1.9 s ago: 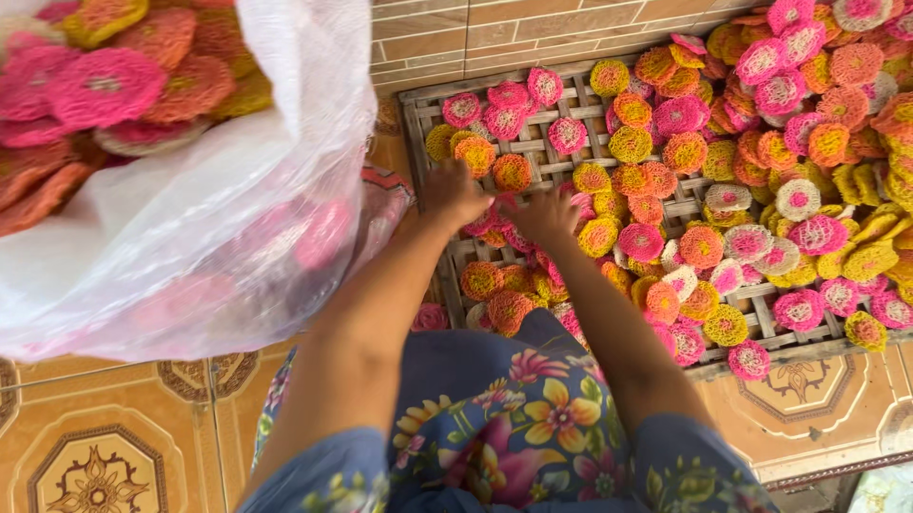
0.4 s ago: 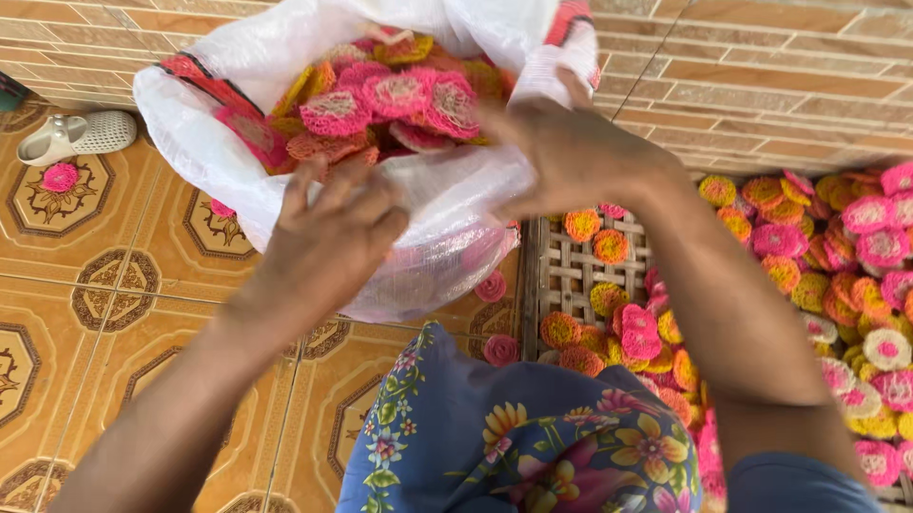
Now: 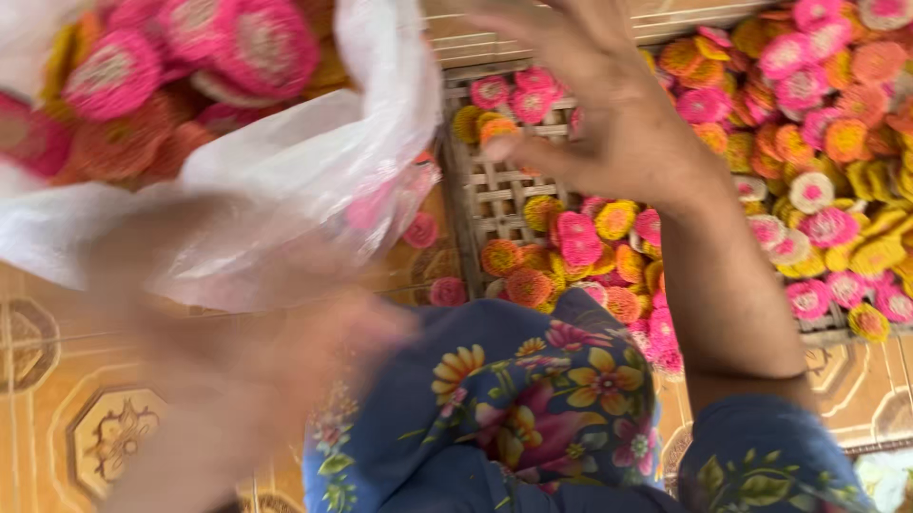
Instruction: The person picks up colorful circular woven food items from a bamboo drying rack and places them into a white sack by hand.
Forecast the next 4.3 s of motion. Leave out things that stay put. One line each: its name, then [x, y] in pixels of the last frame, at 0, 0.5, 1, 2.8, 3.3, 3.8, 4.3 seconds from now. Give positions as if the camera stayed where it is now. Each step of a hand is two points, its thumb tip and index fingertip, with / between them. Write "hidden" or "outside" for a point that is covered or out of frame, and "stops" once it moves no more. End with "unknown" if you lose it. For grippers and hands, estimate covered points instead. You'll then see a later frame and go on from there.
handful of pink and yellow crackers: hidden [610, 205] [638, 200] hidden hidden hidden hidden
handful of orange and yellow crackers: [540, 163] [540, 163] [540, 163] [540, 163] [553, 164] [514, 167] [528, 176]
handful of pink and orange crackers: hidden hidden hidden [551, 215] [534, 267] [542, 257] [509, 256]
left hand: [423, 321]/[423, 263] [587, 235]/[544, 179] [579, 250]/[560, 219] [540, 220]/[532, 204] [528, 274]/[531, 244] [525, 260]/[534, 246] [510, 282]/[517, 246]
right hand: [513, 161]/[502, 73] [606, 235]/[613, 189] [634, 206]/[636, 200] [551, 176]/[558, 156] [550, 172]/[567, 141] [513, 180]/[537, 148] [538, 181]/[542, 165]

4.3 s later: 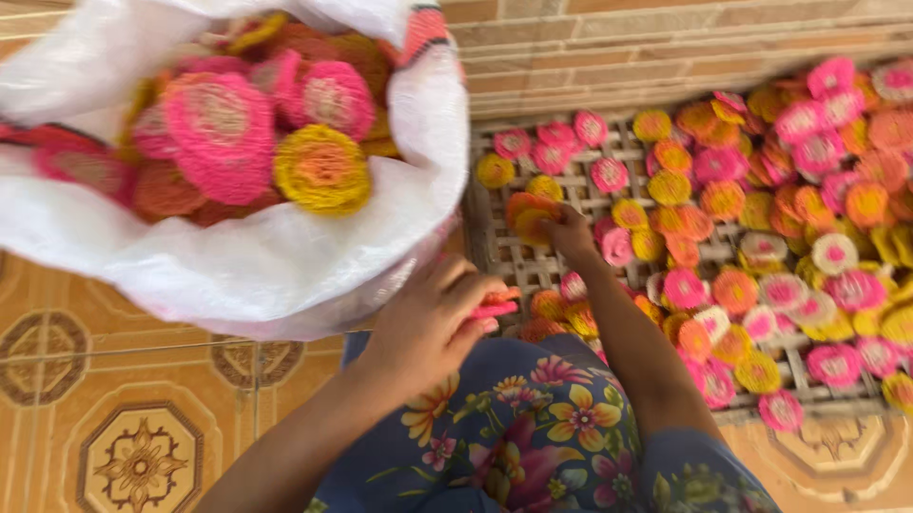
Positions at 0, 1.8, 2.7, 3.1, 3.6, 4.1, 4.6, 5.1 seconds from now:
white woven sack: [242, 185] [305, 176] [290, 176] stops
stack of pink and yellow crackers: hidden hidden hidden [605, 211] [597, 221] [528, 236] [550, 231] [350, 66]
stack of pink and orange crackers: hidden hidden hidden hidden hidden hidden [601, 211] outside
left hand: [495, 330]/[503, 294] [183, 229]/[153, 127] [573, 339]/[579, 306] [533, 263]/[532, 233] [574, 215]/[595, 223] [536, 216]/[539, 206] [552, 218]/[558, 204] [277, 99]/[228, 3]

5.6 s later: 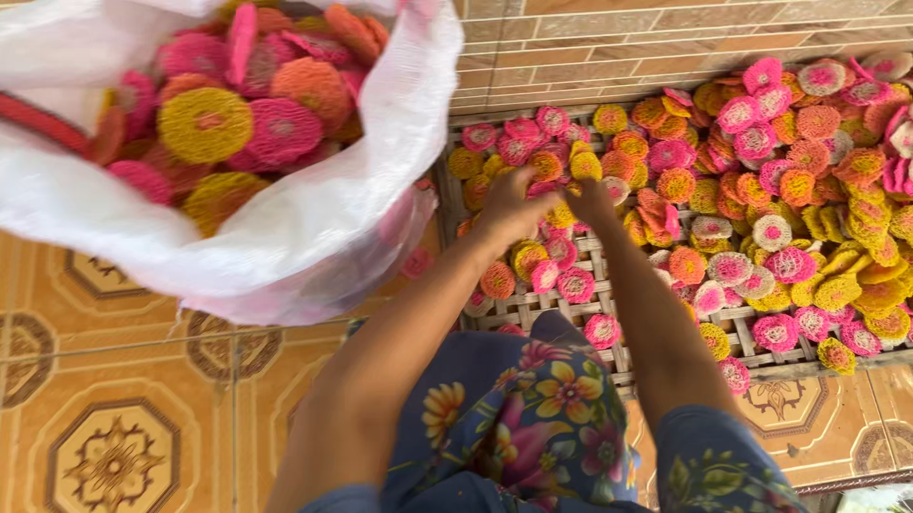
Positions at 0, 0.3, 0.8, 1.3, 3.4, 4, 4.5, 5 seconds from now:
handful of cream, pink and yellow crackers: hidden [503, 206] [524, 186] [199, 26] hidden hidden hidden hidden
handful of yellow and pink crackers: hidden [568, 202] [600, 198] [450, 5] hidden hidden hidden hidden
handful of bright pink crackers: hidden hidden hidden hidden [335, 34] [291, 65] stops
stack of yellow crackers: hidden hidden hidden hidden hidden [506, 196] [499, 188] [561, 200]
left hand: [554, 196]/[524, 160] [507, 215]/[456, 207] [527, 192]/[514, 187] [291, 112]/[210, 45] [220, 79]/[149, 41] [490, 207]/[466, 180] [485, 208]/[473, 185] [511, 213]/[491, 178]
right hand: [552, 186]/[577, 179] [555, 205]/[597, 202] [606, 195]/[609, 188] outside [456, 5]/outside [517, 197]/[526, 180] [510, 183]/[489, 147] [565, 199]/[567, 185]

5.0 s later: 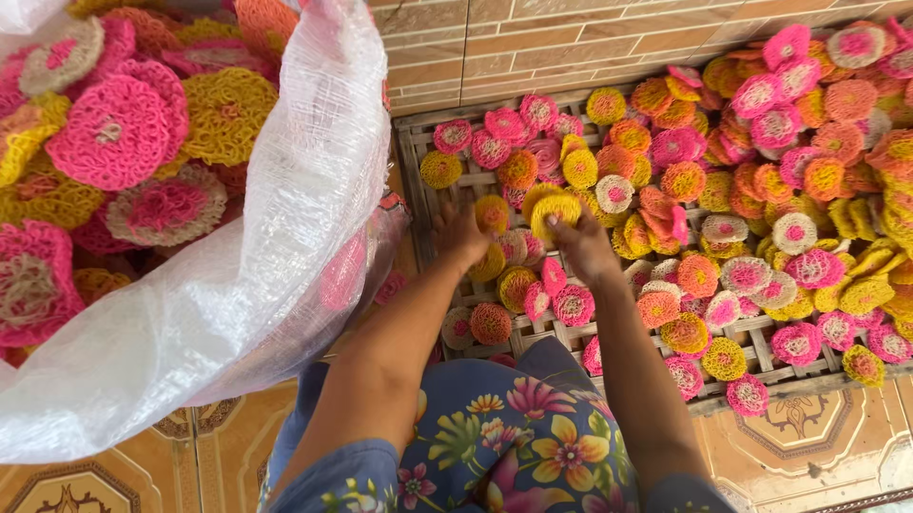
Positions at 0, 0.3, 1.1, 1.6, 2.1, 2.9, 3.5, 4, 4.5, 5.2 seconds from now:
stack of yellow crackers: [552, 212] [533, 213] [209, 169] [209, 169] [209, 169] [209, 169] hidden hidden hidden hidden
stack of cream, pink and yellow crackers: hidden hidden [484, 353] [530, 250] [560, 284] [517, 218] [85, 150] [98, 184] stops
small stack of pink crackers: hidden hidden hidden hidden hidden hidden [498, 150] [225, 201] stops
stack of yellow, orange and pink crackers: hidden hidden hidden hidden hidden [511, 332] [511, 332] [512, 318] [569, 263] [542, 276]
left hand: [494, 232]/[471, 193] [525, 228]/[509, 216] [240, 266]/[50, 198] [481, 260]/[474, 243] [525, 298]/[515, 271] [499, 189]/[522, 204] outside [528, 284]/[501, 235] [474, 326]/[466, 292] [492, 303]/[463, 283]
right hand: [551, 220]/[555, 202] [546, 215]/[545, 206] [397, 94]/[440, 15] [526, 258]/[563, 232] [558, 298]/[561, 278] [534, 248]/[561, 197] [479, 204]/[512, 126] [510, 305]/[508, 266] [573, 262]/[563, 250] [552, 267]/[538, 258]

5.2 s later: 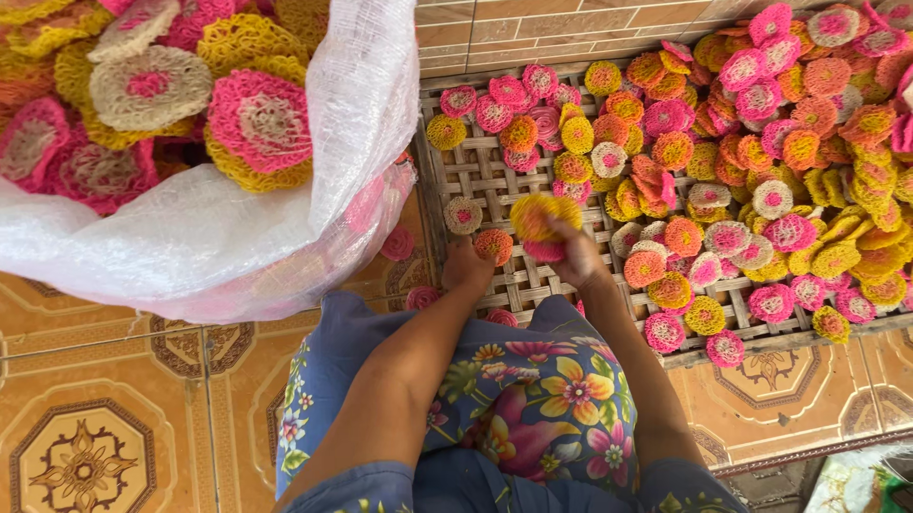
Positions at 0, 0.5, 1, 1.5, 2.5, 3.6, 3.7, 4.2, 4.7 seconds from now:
white woven sack: [214, 171] [214, 171] [214, 171] [244, 103] [207, 158] stops
stack of yellow, orange and pink crackers: [544, 224] [508, 244] hidden outside hidden hidden hidden hidden hidden
cream cracker with pink center: hidden hidden outside [159, 164] stops
left hand: [493, 255]/[465, 237] [478, 259]/[475, 266] outside [145, 365]/[176, 341] [520, 283]/[496, 213] [519, 284]/[486, 217] [521, 280]/[486, 216] [515, 291]/[482, 223] [511, 263]/[486, 227]
right hand: [553, 217]/[538, 210] [509, 250]/[510, 230] outside [179, 128]/[124, 25] [712, 235]/[757, 245] [593, 149]/[623, 123] [603, 167]/[605, 142] [598, 81]/[621, 61] [500, 222]/[502, 180]

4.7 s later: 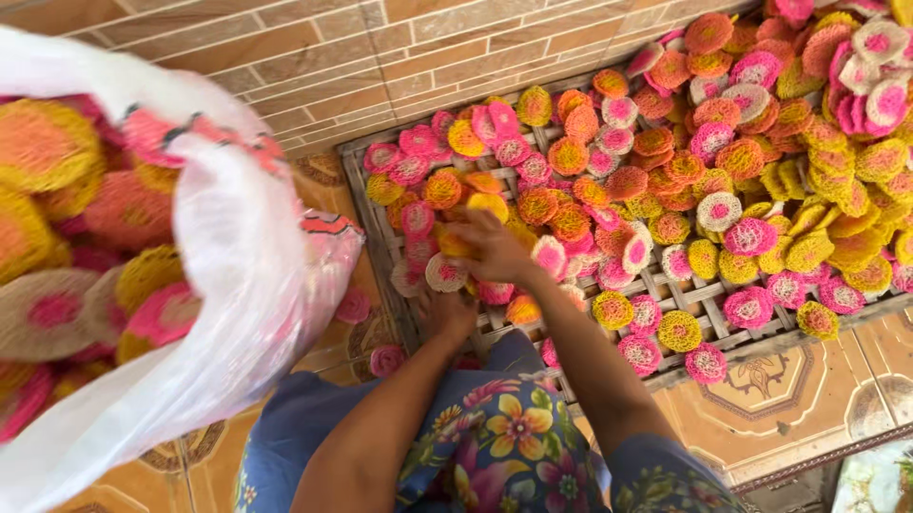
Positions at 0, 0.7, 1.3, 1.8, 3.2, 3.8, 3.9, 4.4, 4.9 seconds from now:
stack of cream and orange crackers: [447, 271] [441, 243] [450, 232] [378, 342] outside stops
handful of orange crackers: hidden [486, 260] [487, 247] [488, 225] hidden hidden hidden hidden hidden
bunch of pink and yellow crackers: hidden hidden hidden hidden [401, 201] [458, 213] [458, 225] hidden outside
bunch of yellow crackers: hidden hidden hidden hidden [487, 220] [483, 231] [485, 234] [237, 181] outside
left hand: [477, 301]/[447, 269] [437, 250]/[439, 248] [429, 257]/[435, 255] [262, 503]/[274, 441] [431, 258]/[403, 205] [432, 237]/[429, 191] [423, 245]/[421, 194] unknown
right hand: [453, 267]/[449, 225] [493, 243]/[495, 233] [459, 273]/[488, 226] [502, 206]/[474, 196] [490, 214]/[501, 199] [472, 247]/[480, 222] [472, 247]/[479, 225] [272, 151]/[249, 76] [231, 143]/[254, 110]

